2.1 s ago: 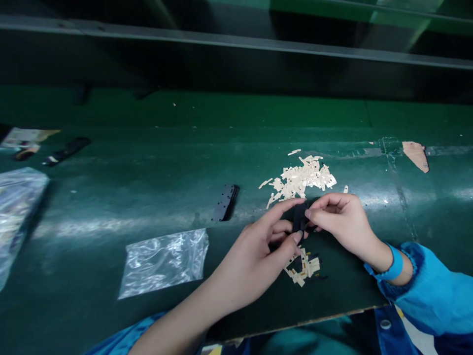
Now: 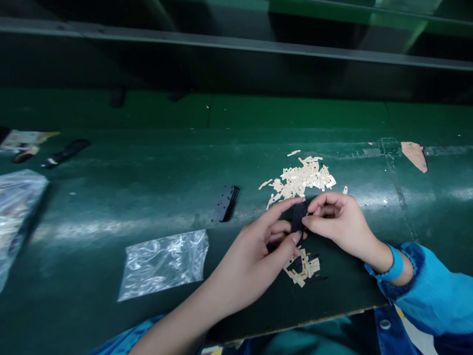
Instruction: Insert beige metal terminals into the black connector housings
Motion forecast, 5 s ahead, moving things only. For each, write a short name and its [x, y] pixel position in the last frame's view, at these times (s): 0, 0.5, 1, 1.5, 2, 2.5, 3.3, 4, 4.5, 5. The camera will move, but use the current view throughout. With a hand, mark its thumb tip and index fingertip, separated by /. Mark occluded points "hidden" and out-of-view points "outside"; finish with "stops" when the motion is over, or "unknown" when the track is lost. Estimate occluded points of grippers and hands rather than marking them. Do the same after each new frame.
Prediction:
black plastic housing: [299, 219] [298, 216] [301, 219] [300, 222] [301, 224] [307, 241] [304, 237] [355, 110] stops
left hand: [299, 233]/[302, 202] [298, 234]/[301, 202] [300, 234]/[303, 199] [295, 224]/[307, 202] [296, 228]/[310, 213] [297, 238]/[316, 227] [295, 238]/[314, 229] unknown
right hand: [297, 224]/[310, 216] [297, 232]/[306, 223] [299, 221]/[311, 231] [303, 223]/[312, 225] [317, 210]/[323, 214] [319, 202]/[327, 207] [312, 230]/[325, 212] [338, 133]/[352, 111] [302, 251]/[304, 242] [307, 245]/[311, 250]

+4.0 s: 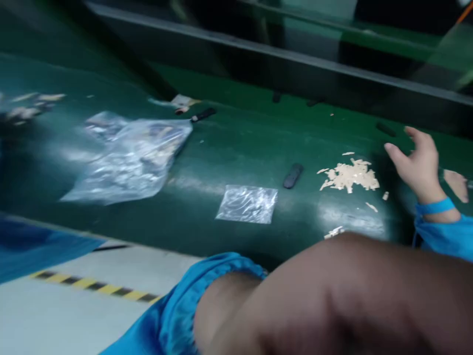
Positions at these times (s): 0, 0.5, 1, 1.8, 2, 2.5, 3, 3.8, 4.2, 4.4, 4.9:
small beige and black terminal strip: hidden hidden hidden [331, 222] [324, 208] [354, 196] [349, 199] [345, 205] [344, 201] [345, 205] [345, 210]
right hand: [378, 150]/[393, 136] [333, 234]/[334, 228] [335, 232]/[338, 237] [332, 221]/[335, 223] [330, 234]/[336, 220] [357, 201]/[352, 206] [351, 204]/[346, 209] [351, 208]/[347, 214] [351, 204]/[346, 207] [348, 208]/[342, 212] [349, 212]/[343, 218]

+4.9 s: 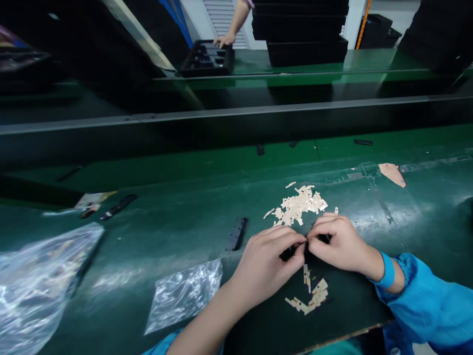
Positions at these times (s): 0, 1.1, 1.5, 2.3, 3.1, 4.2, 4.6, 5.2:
black plastic housing: [236, 234] [236, 234] [236, 234] [236, 234] [228, 233] [234, 230] [298, 233] [300, 237]
black plastic housing: hidden hidden hidden hidden [235, 241] [249, 239] stops
small beige and black terminal strip: [307, 240] [306, 238] [304, 239] [307, 233] [305, 232] [304, 233] [308, 227] [307, 229]
left hand: [301, 245]/[306, 249] [301, 240]/[305, 250] [301, 242]/[303, 250] [304, 239]/[301, 247] [250, 223]/[236, 226] [247, 225]/[238, 237] [304, 245]/[300, 218] [302, 250]/[300, 220]
right hand: [314, 239]/[308, 250] [307, 238]/[312, 242] [304, 241]/[309, 239] [306, 237]/[308, 239] [305, 240]/[307, 241] [305, 237]/[306, 240] [306, 230]/[309, 235] [304, 231]/[310, 237]

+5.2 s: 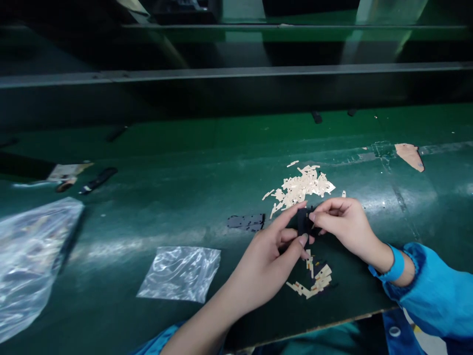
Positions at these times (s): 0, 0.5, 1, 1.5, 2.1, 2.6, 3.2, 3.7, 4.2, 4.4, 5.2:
black plastic housing: [303, 223] [303, 224] [303, 224] [303, 224] [304, 223] [305, 223] [305, 223] [304, 223] [304, 223] [305, 225] [300, 239]
left hand: [305, 236]/[302, 203] [305, 237]/[301, 203] [304, 235]/[301, 202] [305, 236]/[303, 202] [305, 237]/[303, 204] [306, 238]/[302, 205] [305, 238]/[302, 205] [305, 237]/[301, 205] [305, 237]/[301, 204] [304, 240]/[302, 205] [299, 237]/[314, 211]
right hand: [308, 217]/[314, 222] [308, 217]/[314, 222] [309, 216]/[315, 223] [307, 217]/[314, 223] [308, 221]/[311, 224] [305, 221]/[310, 224] [308, 223]/[312, 223] [306, 224]/[312, 222] [301, 230]/[312, 220] [300, 226]/[312, 221] [302, 237]/[314, 236]

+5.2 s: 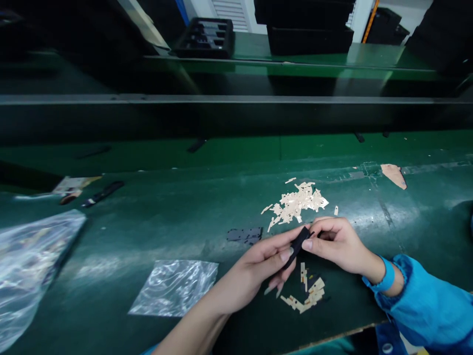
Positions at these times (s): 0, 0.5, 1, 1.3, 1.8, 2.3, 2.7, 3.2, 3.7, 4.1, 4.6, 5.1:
black plastic housing: [297, 245] [298, 242] [305, 251] [295, 245] [295, 250] [318, 158] stops
small beige and black terminal strip: [303, 274] [303, 274] [303, 274] [303, 274] [303, 274] [303, 274] [307, 279] [310, 262] [306, 236] [294, 249] [296, 236] [296, 235]
left hand: [295, 249]/[310, 225] [290, 246]/[310, 231] [292, 256]/[312, 243] [287, 246]/[303, 230] [288, 239]/[292, 210] [289, 234]/[292, 223] [306, 284]/[294, 273] [309, 261]/[311, 269] [309, 266]/[310, 255] [295, 236]/[294, 244] [288, 240]/[300, 239] [288, 242]/[300, 239]
right hand: [298, 249]/[309, 248] [309, 227]/[314, 232] [302, 236]/[312, 233] [304, 240]/[310, 230] [299, 253]/[295, 228] [326, 168]/[333, 155] [309, 272]/[310, 269] [312, 258]/[319, 255] [312, 237]/[315, 240] [300, 252]/[296, 260] [300, 238]/[296, 247] [301, 237]/[296, 247]

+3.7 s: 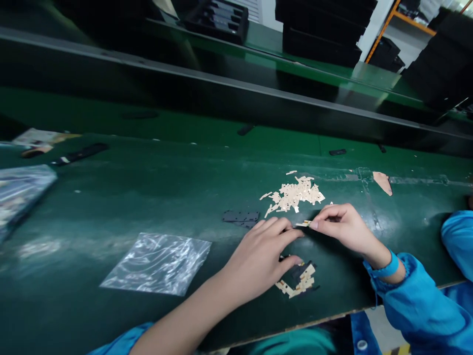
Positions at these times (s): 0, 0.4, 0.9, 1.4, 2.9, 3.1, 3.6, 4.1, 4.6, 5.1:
small beige and black terminal strip: [305, 224] [294, 232] [296, 222] [296, 222] [295, 223] [297, 225] [298, 230] [303, 236] [300, 214] [296, 218]
left hand: [302, 255]/[303, 245] [294, 223]/[292, 231] [286, 226]/[297, 228] [286, 228]/[296, 227] [287, 227]/[293, 229] [288, 230]/[293, 234] [290, 233]/[293, 240] [287, 236]/[299, 240] [288, 221]/[293, 218] [288, 224]/[290, 231]
right hand: [309, 226]/[310, 230] [297, 238]/[293, 245] [298, 226]/[293, 233] [298, 226]/[293, 234] [299, 225]/[293, 229] [301, 227]/[295, 235] [302, 232]/[297, 242] [299, 214]/[299, 237] [302, 219]/[296, 229] [297, 224]/[297, 223]

